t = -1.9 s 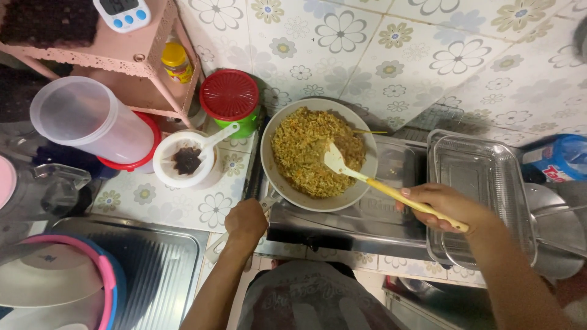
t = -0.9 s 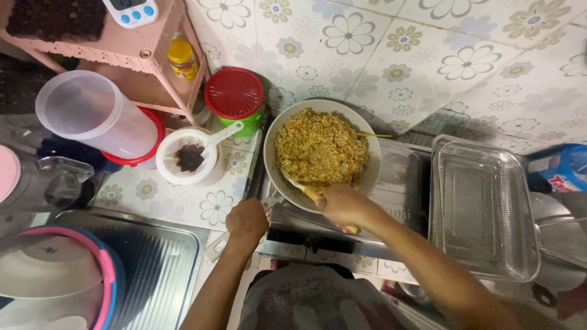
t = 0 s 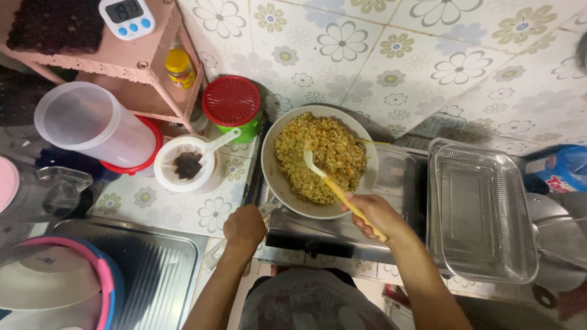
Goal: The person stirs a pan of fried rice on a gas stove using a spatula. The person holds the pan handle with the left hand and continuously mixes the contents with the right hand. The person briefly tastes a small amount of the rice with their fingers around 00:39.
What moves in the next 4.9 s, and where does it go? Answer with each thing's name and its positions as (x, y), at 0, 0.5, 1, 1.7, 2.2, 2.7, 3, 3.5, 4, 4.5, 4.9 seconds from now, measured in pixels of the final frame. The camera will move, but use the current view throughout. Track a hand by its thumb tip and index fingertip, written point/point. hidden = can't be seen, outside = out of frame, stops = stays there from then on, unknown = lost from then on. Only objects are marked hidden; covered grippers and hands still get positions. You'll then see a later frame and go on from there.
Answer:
white spatula with yellow wooden handle: (339, 192) (376, 197) (389, 177) (356, 86) (314, 101) (324, 150) (346, 158) (383, 154) (361, 190) (325, 207) (312, 194)
right hand: (348, 194)/(346, 209) (394, 205)/(387, 221) (402, 186)/(413, 203) (379, 74)/(387, 87) (326, 85)/(335, 95) (332, 149)/(347, 148) (367, 156)/(368, 151) (423, 161)/(412, 146) (383, 177)/(405, 191) (338, 221)/(350, 228) (320, 207)/(330, 214)

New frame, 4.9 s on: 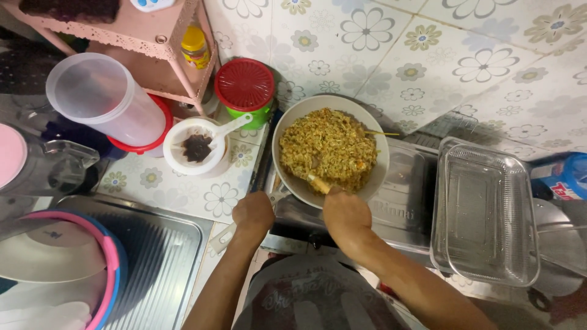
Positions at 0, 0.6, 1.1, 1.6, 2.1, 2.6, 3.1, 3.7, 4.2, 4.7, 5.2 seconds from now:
white spatula with yellow wooden handle: (323, 187) (364, 183) (371, 198) (335, 196) (310, 179) (365, 180) (387, 207) (350, 202) (352, 183) (384, 178) (397, 183)
right hand: (330, 200)/(339, 208) (385, 193)/(387, 210) (394, 202)/(407, 222) (352, 202)/(360, 214) (311, 187)/(314, 203) (376, 182)/(369, 196) (407, 211)/(398, 225) (358, 214)/(371, 224) (358, 187)/(361, 200) (398, 179)/(398, 194) (419, 188)/(418, 205)

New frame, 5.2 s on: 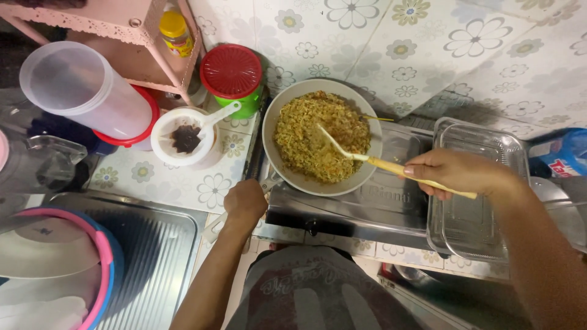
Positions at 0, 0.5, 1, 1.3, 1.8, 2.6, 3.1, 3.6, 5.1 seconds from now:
white spatula with yellow wooden handle: (387, 166) (386, 161) (349, 146) (339, 162) (369, 159) (360, 167) (392, 161) (366, 168) (361, 148)
right hand: (408, 170)/(408, 188) (401, 153)/(427, 163) (375, 144)/(378, 157) (357, 166)/(358, 181) (394, 155)/(408, 172) (379, 158)/(393, 166) (411, 146)/(428, 145) (380, 175)/(388, 178) (376, 155)/(388, 164)

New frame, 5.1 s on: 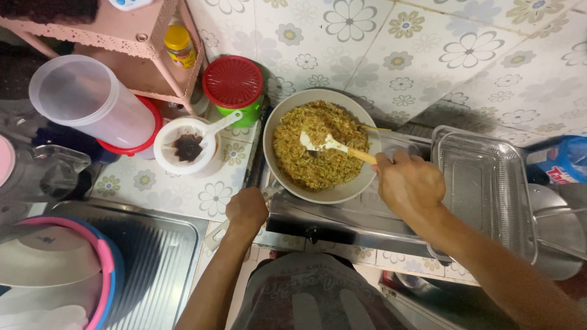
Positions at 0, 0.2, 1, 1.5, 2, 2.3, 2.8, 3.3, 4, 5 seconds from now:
white spatula with yellow wooden handle: (361, 156) (371, 148) (382, 172) (378, 161) (365, 160) (367, 163) (367, 165) (373, 163) (369, 144) (377, 156)
right hand: (376, 163)/(388, 172) (399, 156)/(402, 168) (398, 162)/(418, 166) (396, 168)/(402, 176) (372, 168)/(382, 169) (373, 170)/(384, 171) (377, 177)/(385, 179) (388, 175)/(394, 171) (384, 155)/(392, 157) (397, 177)/(400, 172)

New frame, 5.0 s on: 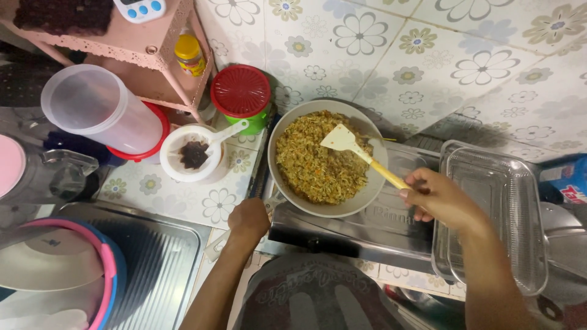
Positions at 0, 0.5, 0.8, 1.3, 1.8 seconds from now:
white spatula with yellow wooden handle: (382, 171) (351, 176) (348, 172) (349, 173) (356, 173)
left hand: (261, 216)/(257, 219) (273, 213)/(256, 207) (311, 190)/(306, 182) (345, 167)/(340, 168) (320, 175)/(314, 179)
right hand: (402, 193)/(405, 187) (373, 199)/(362, 205) (371, 199)/(358, 202) (370, 202)/(356, 203) (380, 198)/(361, 203)

